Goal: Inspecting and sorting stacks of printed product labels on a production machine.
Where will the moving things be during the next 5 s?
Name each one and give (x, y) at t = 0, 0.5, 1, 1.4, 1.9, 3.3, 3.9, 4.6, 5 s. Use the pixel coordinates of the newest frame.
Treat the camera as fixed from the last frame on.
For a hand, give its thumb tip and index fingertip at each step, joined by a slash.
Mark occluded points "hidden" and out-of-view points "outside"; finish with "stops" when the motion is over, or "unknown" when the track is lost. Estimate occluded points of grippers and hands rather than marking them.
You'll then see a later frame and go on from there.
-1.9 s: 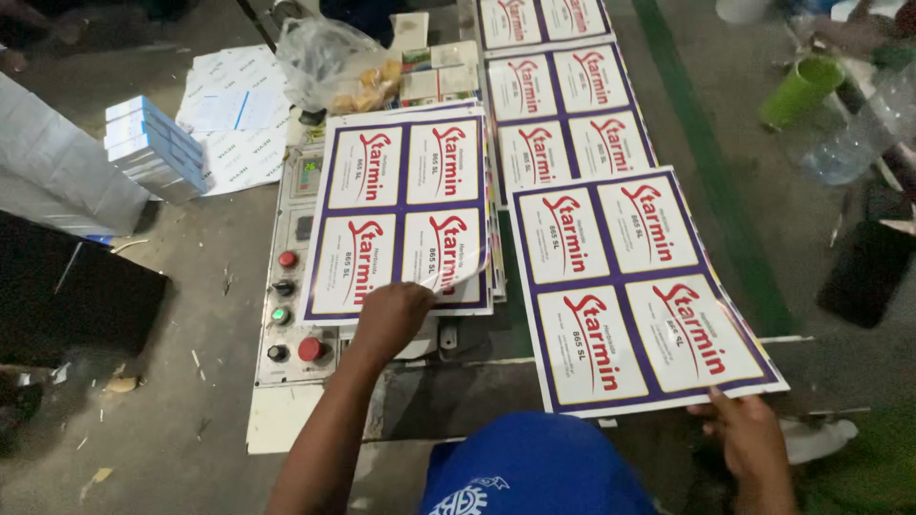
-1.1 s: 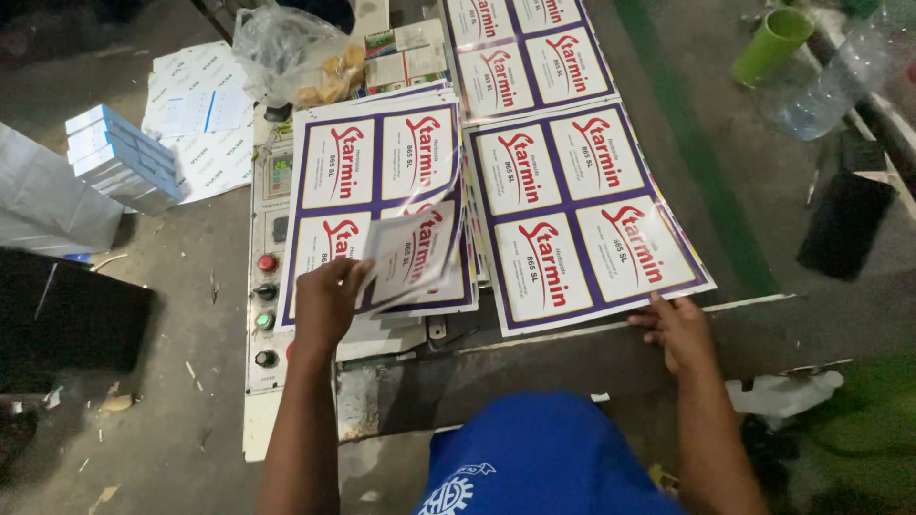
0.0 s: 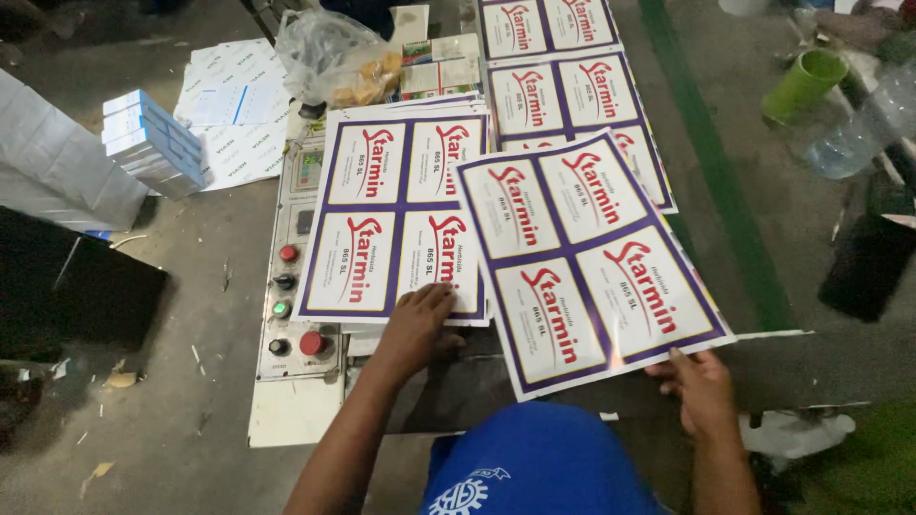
Starmin label sheet: (580, 257) (624, 262) (602, 231) (553, 23) (553, 23) (553, 23) (553, 23) (553, 23) hidden
Starmin label sheet: (399, 210) (396, 198) (396, 209) (342, 183) (456, 263) (599, 219) (553, 35) stops
Starmin label sheet: hidden hidden hidden (417, 208) (417, 208) (391, 205) (460, 257) (621, 262) (623, 263)
Starmin label sheet: hidden hidden hidden hidden hidden hidden (347, 227) (347, 227) (395, 214)
left hand: (459, 337)/(453, 296) (400, 269)/(383, 275) (393, 277)/(379, 281) (358, 245)/(353, 242) (559, 362)/(558, 333) (401, 294)/(397, 293) (526, 357)/(524, 346) (448, 350)/(445, 314) (415, 290)/(410, 285)
right hand: (673, 352)/(670, 343) (709, 372)/(705, 360) (675, 328)/(673, 319) (684, 332)/(679, 321) (574, 330)/(565, 338) (678, 303)/(672, 299) (567, 359)/(558, 337) (703, 366)/(698, 359) (702, 373)/(697, 368)

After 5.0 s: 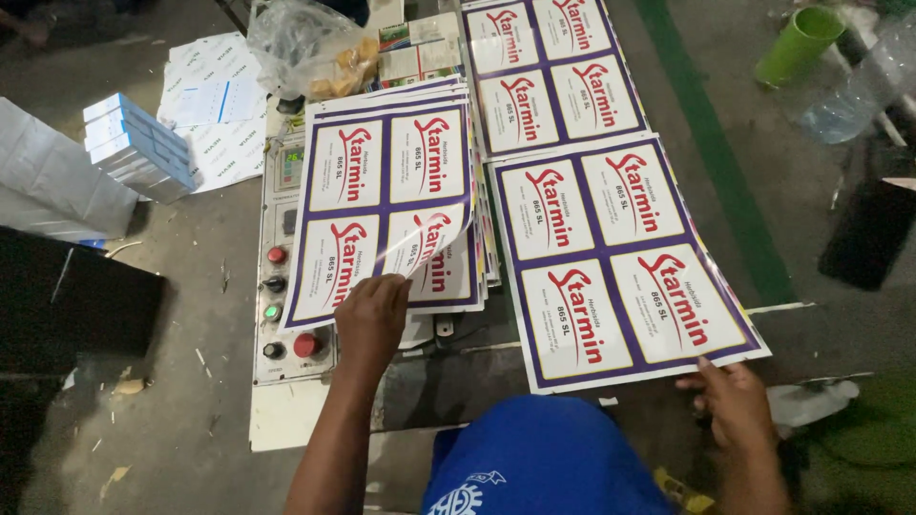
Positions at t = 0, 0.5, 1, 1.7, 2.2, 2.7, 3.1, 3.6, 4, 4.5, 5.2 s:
Starmin label sheet: (613, 255) (590, 205) (537, 29) (537, 29) (537, 29) (537, 29) (537, 29) (537, 29) hidden hidden hidden
Starmin label sheet: (384, 212) (384, 219) (476, 257) (612, 260) (599, 255) (593, 214) (572, 149) stops
Starmin label sheet: hidden hidden (360, 205) (383, 197) (370, 192) (388, 214) (355, 178) (452, 217) (559, 241) (600, 243) (506, 17)
Starmin label sheet: hidden hidden hidden hidden hidden hidden (413, 214) (413, 214) (402, 225) (368, 215) (429, 216)
left hand: (406, 286)/(401, 282) (418, 289)/(413, 287) (561, 370)/(558, 334) (419, 306)/(416, 299) (406, 285)/(397, 288) (382, 275)/(383, 279) (312, 255)/(315, 263) (525, 334)/(525, 314) (481, 334)/(468, 310) (397, 289)/(394, 282) (500, 313)/(503, 295)
right hand: (701, 362)/(696, 356) (669, 301)/(661, 297) (575, 337)/(565, 340) (700, 356)/(699, 351) (690, 354)/(687, 349) (682, 311)/(678, 305) (652, 314)/(655, 295) (540, 331)/(531, 316) (653, 331)/(647, 326) (694, 348)/(690, 340) (590, 320)/(584, 307)

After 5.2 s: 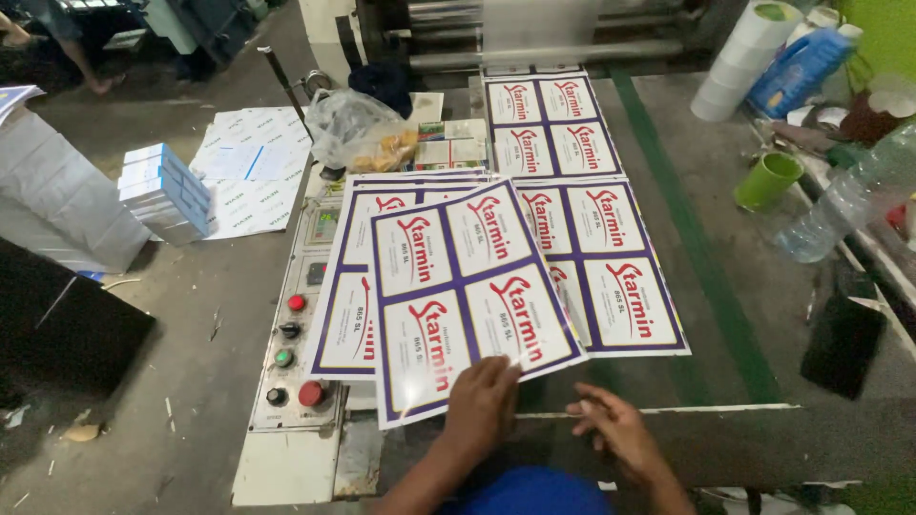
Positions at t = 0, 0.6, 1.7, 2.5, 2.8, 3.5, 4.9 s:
Starmin label sheet: (462, 286) (579, 330) (598, 305) (579, 226) stops
Starmin label sheet: (355, 272) (355, 272) (410, 277) (415, 290) (415, 264) (575, 322) (558, 216)
left hand: (509, 386)/(513, 368) (477, 407)/(464, 364) (418, 360)/(410, 363) (365, 308)/(365, 318) (432, 329)/(431, 322) (470, 419)/(463, 382) (537, 429)/(529, 401)
right hand: (589, 403)/(583, 390) (658, 435)/(655, 429) (669, 398)/(668, 395) (634, 398)/(631, 382) (574, 388)/(568, 371) (675, 427)/(670, 421) (533, 420)/(522, 409)

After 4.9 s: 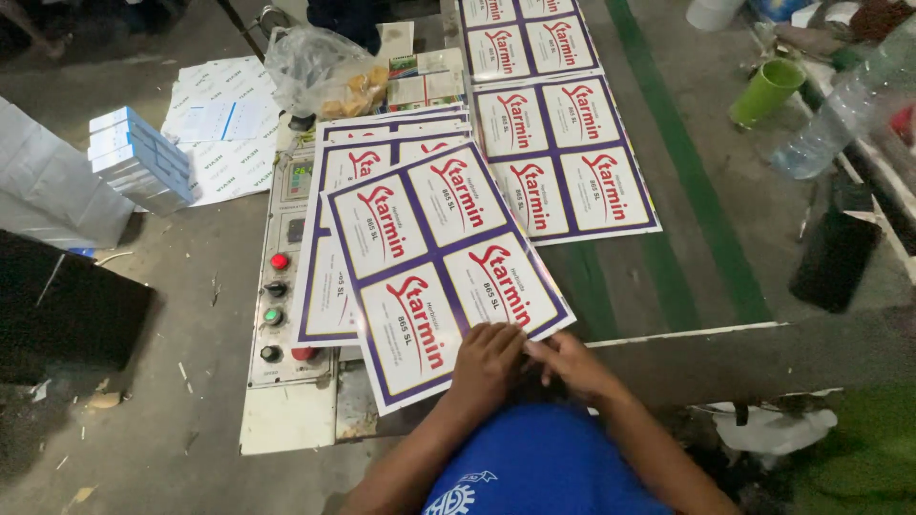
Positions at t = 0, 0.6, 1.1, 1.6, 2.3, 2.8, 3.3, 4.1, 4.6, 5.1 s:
Starmin label sheet: (439, 260) (572, 257) (589, 251) (591, 199) (564, 112) (564, 112) (564, 112) (564, 112) (564, 112) hidden
Starmin label sheet: (336, 236) (336, 236) (357, 240) (431, 219) (504, 236) (604, 256) (580, 252) (496, 77) stops
Starmin label sheet: hidden hidden hidden hidden (362, 246) (401, 228) (384, 222) (430, 275) (561, 277) (588, 276)
Starmin label sheet: hidden hidden hidden hidden hidden hidden hidden (336, 217) (336, 217) (373, 216)
left hand: (531, 363)/(522, 337) (441, 342)/(429, 308) (419, 313)/(416, 309) (395, 285)/(391, 278) (532, 348)/(524, 327) (451, 346)/(440, 318) (408, 306)/(404, 296) (524, 377)/(519, 355) (424, 335)/(417, 305) (387, 294)/(385, 294)
right hand: (527, 353)/(516, 344) (668, 353)/(663, 348) (682, 329)/(679, 321) (656, 268)/(650, 266) (547, 330)/(539, 321) (677, 355)/(675, 350) (648, 348)/(644, 344) (545, 357)/(539, 353) (667, 370)/(663, 364) (680, 379)/(677, 370)

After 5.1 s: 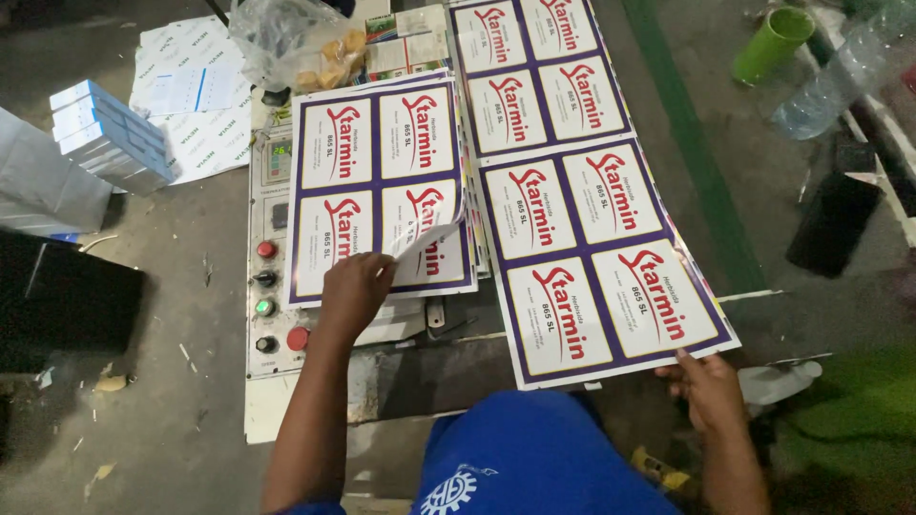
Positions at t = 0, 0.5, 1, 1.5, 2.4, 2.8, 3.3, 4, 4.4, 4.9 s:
Starmin label sheet: (601, 253) (580, 213) (526, 38) (526, 38) (526, 38) (526, 38) (526, 38) (526, 38) hidden hidden
Starmin label sheet: (378, 186) (363, 176) (458, 240) (547, 246) (595, 243) (535, 77) stops
Starmin label sheet: hidden (358, 181) (358, 181) (358, 181) (382, 178) (418, 205) (468, 247) (603, 253) (601, 252) (540, 33)
Starmin label sheet: hidden hidden hidden hidden hidden (334, 177) (334, 177) (376, 179) (361, 160) (412, 204)
left hand: (392, 267)/(390, 266) (377, 237)/(371, 234) (534, 346)/(526, 336) (445, 303)/(429, 266) (419, 276)/(416, 275) (452, 300)/(448, 298) (538, 351)/(533, 332) (425, 284)/(416, 280) (404, 258)/(400, 253) (449, 298)/(446, 294)
right hand: (679, 354)/(676, 345) (660, 306)/(654, 303) (552, 337)/(542, 330) (646, 339)/(641, 333) (673, 346)/(670, 338) (657, 318)/(655, 306) (569, 338)/(560, 335) (696, 353)/(692, 348) (691, 355)/(686, 349) (670, 318)/(666, 309)

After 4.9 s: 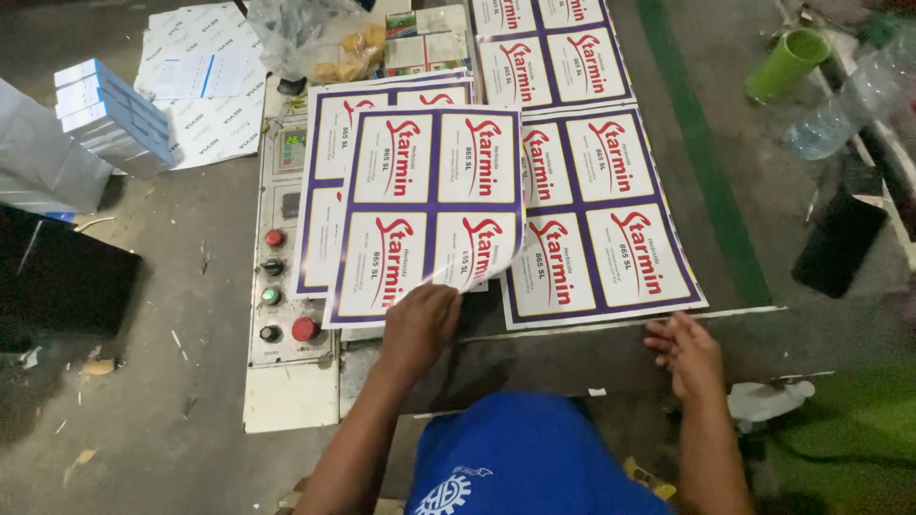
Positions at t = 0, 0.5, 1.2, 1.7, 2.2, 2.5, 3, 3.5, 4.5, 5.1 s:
Starmin label sheet: (429, 210) (482, 251) (616, 255) (617, 252) (590, 191) stops
Starmin label sheet: (332, 183) (332, 183) (398, 174) (393, 171) (382, 176) (439, 204) (517, 246) (615, 255) (588, 194) (588, 194)
Starmin label sheet: hidden hidden hidden hidden (386, 179) (386, 179) (386, 179) (386, 179) (393, 160) (511, 219)
left hand: (456, 300)/(453, 296) (547, 360)/(539, 342) (440, 288)/(434, 271) (406, 242)/(396, 244) (384, 234)/(378, 235) (496, 315)/(492, 312) (474, 301)/(473, 294) (424, 288)/(422, 272) (422, 258)/(418, 251) (518, 324)/(513, 309)
right hand: (674, 320)/(670, 311) (572, 350)/(563, 343) (697, 363)/(693, 357) (695, 363)/(689, 357) (672, 320)/(672, 307) (593, 336)/(586, 320) (609, 337)/(605, 332) (692, 358)/(690, 352) (672, 325)/(670, 314) (581, 322)/(576, 315)

